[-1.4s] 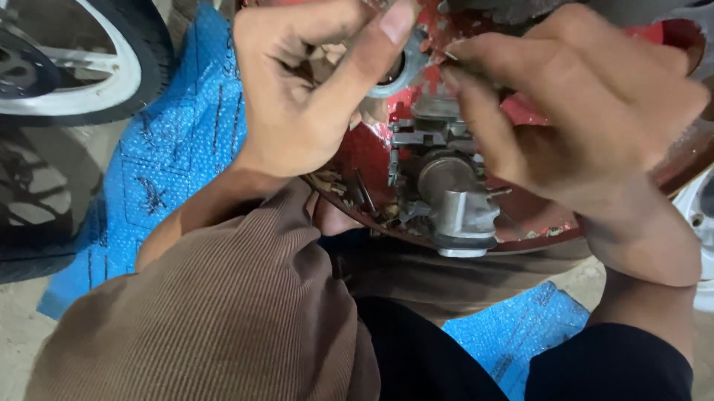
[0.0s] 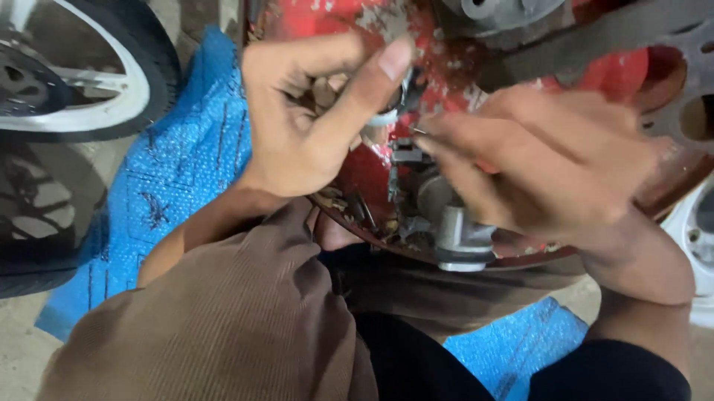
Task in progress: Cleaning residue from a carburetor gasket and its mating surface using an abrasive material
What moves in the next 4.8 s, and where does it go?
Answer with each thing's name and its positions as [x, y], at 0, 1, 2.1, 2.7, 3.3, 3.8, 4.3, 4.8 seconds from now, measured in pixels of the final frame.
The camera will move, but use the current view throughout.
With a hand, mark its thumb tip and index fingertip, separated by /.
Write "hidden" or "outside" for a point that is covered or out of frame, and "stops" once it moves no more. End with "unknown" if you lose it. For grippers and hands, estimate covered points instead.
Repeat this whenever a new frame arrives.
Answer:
dark ring-shaped carburetor gasket: [389, 98] [384, 84] [387, 84] [386, 83] [393, 86] [388, 84] [385, 86] [389, 76]
small folded piece of sandpaper: [426, 134] [425, 103] [426, 104] [427, 96] [425, 111] [427, 93] [512, 50] [456, 78]
left hand: [397, 64]/[368, 124] [389, 49]/[337, 109] [390, 55]/[356, 113] [385, 53]/[358, 110] [394, 56]/[364, 114] [393, 54]/[375, 107] [400, 65]/[386, 102] [387, 48]/[398, 73]
right hand: [435, 128]/[442, 119] [419, 110]/[424, 92] [425, 119]/[427, 92] [426, 117]/[433, 86] [425, 135]/[428, 104] [424, 117]/[436, 80] [474, 65]/[536, 16] [433, 87]/[466, 36]

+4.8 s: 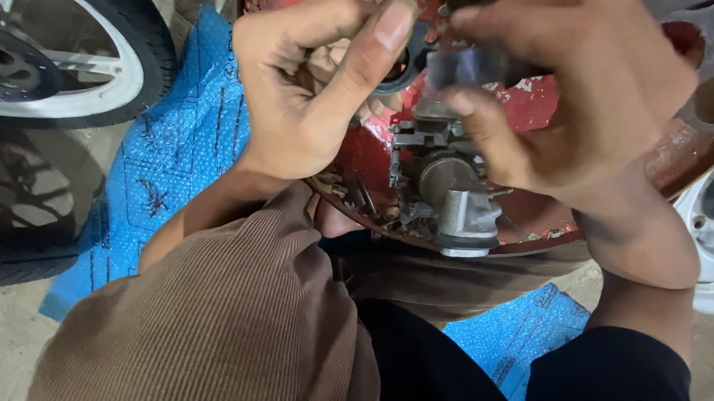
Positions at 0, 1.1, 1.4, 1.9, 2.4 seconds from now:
dark ring-shaped carburetor gasket: [397, 62] [401, 69] [399, 65] [406, 75] [402, 76]
small folded piece of sandpaper: [466, 67] [467, 61] [474, 44] [452, 80] [461, 88]
left hand: [397, 32]/[407, 59] [397, 38]/[379, 92] [394, 34]/[395, 74] [409, 44]/[386, 95] [405, 43]/[383, 99]
right hand: [441, 77]/[478, 21] [470, 78]/[503, 52] [482, 43]/[522, 26] [453, 104]/[494, 68] [487, 94]/[477, 103]

